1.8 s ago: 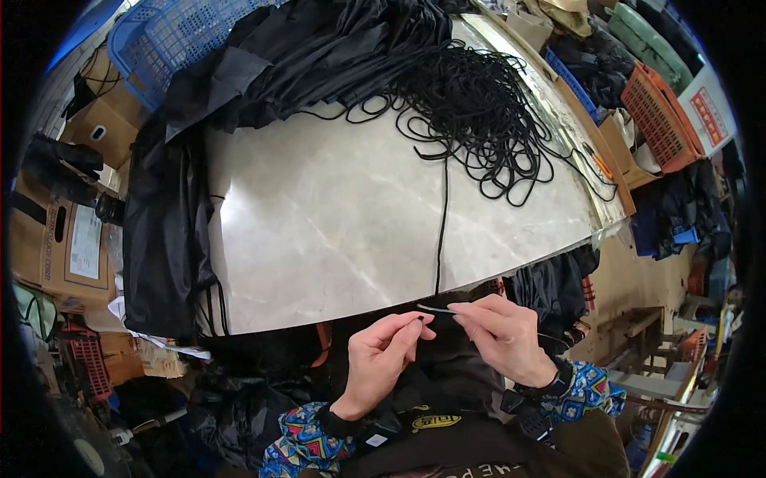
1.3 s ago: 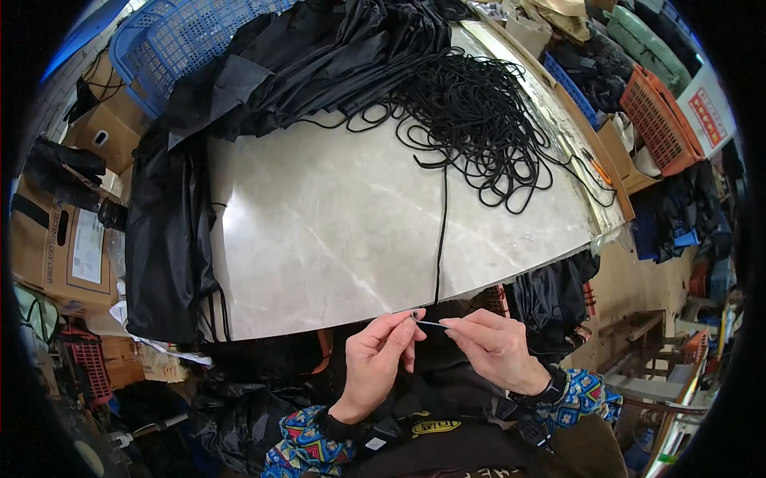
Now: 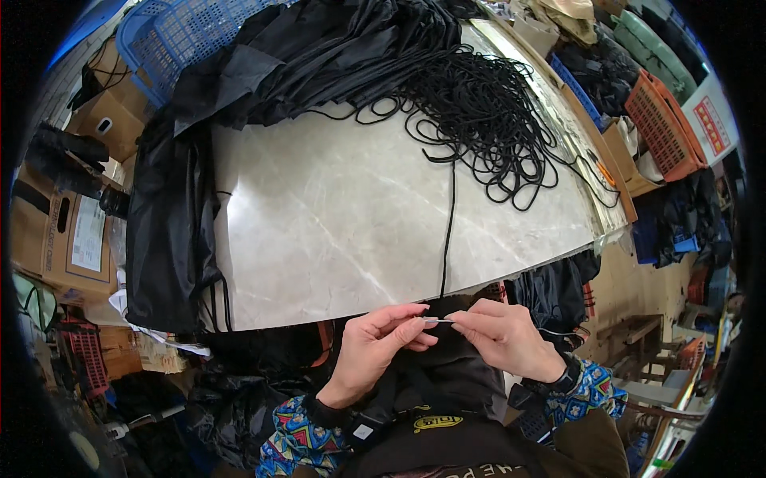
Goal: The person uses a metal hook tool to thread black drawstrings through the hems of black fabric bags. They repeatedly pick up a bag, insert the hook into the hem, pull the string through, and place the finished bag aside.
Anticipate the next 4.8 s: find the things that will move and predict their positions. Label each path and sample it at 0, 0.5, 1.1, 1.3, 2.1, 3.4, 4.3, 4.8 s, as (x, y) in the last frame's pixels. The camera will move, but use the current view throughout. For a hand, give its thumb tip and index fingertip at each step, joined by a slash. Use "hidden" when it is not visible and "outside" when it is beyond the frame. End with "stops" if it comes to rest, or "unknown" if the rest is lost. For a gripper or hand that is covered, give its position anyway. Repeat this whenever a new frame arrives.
metal hook tool: (442, 320) (443, 438) (498, 217) (470, 224) hidden (443, 292) (549, 342) (452, 292)
black drawstring: (448, 245) (374, 309) (432, 194) (426, 194) (454, 215) (489, 259) (489, 263) (480, 241)
black fabric bag: hidden hidden hidden hidden (273, 74) (407, 189) (403, 189) (381, 174)
left hand: (417, 320)/(422, 300) (346, 211)/(346, 206) (335, 160)/(331, 158) (438, 216)/(440, 190) (269, 105)/(281, 90) (411, 306)/(424, 312) (417, 297)/(423, 304) (359, 273)/(367, 285)
right hand: (463, 330)/(454, 317) (465, 412)/(457, 401) (507, 237)/(503, 256) (479, 246)/(487, 248) (564, 308)/(548, 311) (453, 314)/(449, 295) (462, 325)/(467, 322) (513, 310)/(500, 288)

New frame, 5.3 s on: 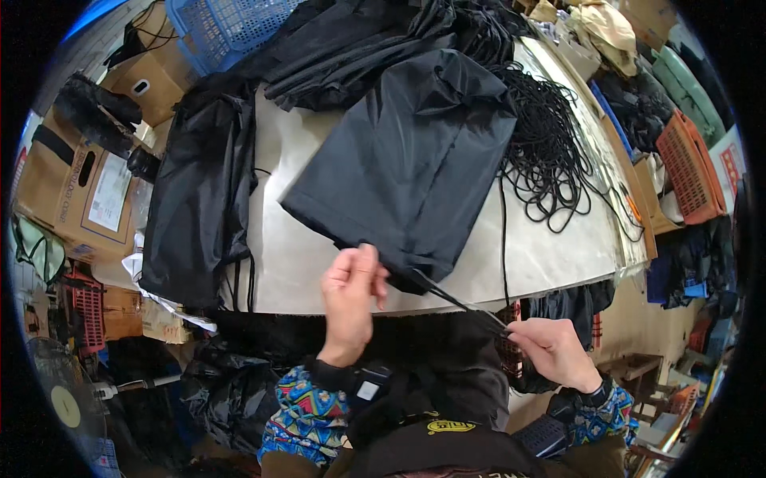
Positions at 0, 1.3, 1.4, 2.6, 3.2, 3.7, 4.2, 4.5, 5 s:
metal hook tool: (496, 319) hidden hidden hidden (500, 285) (497, 297) (493, 307) (496, 281) (458, 307)
black drawstring: (504, 251) (501, 262) (502, 262) (496, 214) (490, 233) (484, 240) (484, 243) (493, 246) (492, 250)
black fabric bag: (407, 167) (411, 188) (412, 188) (414, 165) (414, 173) (410, 177) (412, 185) stops
left hand: (382, 256)/(386, 275) (361, 252)/(373, 278) (366, 261)/(373, 286) (357, 292)/(373, 265) (436, 315)/(443, 299) (438, 300)/(447, 299) (429, 314)/(429, 303) (426, 293)/(437, 293) (426, 291)/(428, 286)
right hand: (513, 340)/(512, 328) (486, 336)/(482, 328) (484, 344)/(480, 334) (596, 278)/(583, 272) (462, 304)/(462, 296) (461, 301)/(453, 296) (457, 308)/(451, 301) (482, 303)/(470, 292) (476, 326)/(474, 307)

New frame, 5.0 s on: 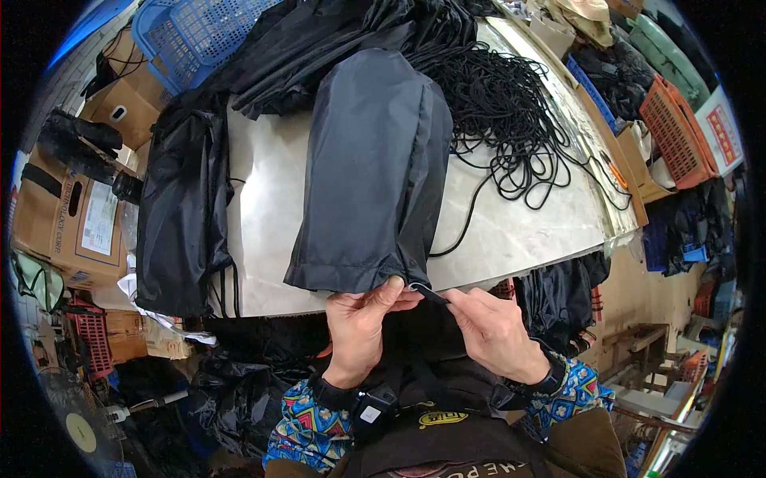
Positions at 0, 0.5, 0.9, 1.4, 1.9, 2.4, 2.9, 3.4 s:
metal hook tool: (433, 294) (438, 294) (523, 328) (490, 273) hidden hidden hidden hidden
black drawstring: (463, 232) (464, 229) (462, 228) (456, 225) (279, 248) (302, 205) (577, 221) (627, 327)
black fabric bag: (373, 173) (371, 174) (371, 174) (370, 178) (387, 173) (430, 163) (507, 187) (461, 192)
left hand: (397, 280)/(400, 274) (394, 280)/(395, 274) (404, 290)/(407, 284) (362, 283)/(372, 295) (435, 302)/(438, 319) (415, 280)/(414, 302) (476, 312)/(471, 311) (370, 259)/(384, 257)
right hand: (455, 312)/(450, 293) (460, 313)/(449, 284) (433, 312)/(421, 284) (444, 319)/(437, 306) (470, 320)/(467, 311) (450, 313)/(452, 324) (531, 259)/(529, 211) unknown

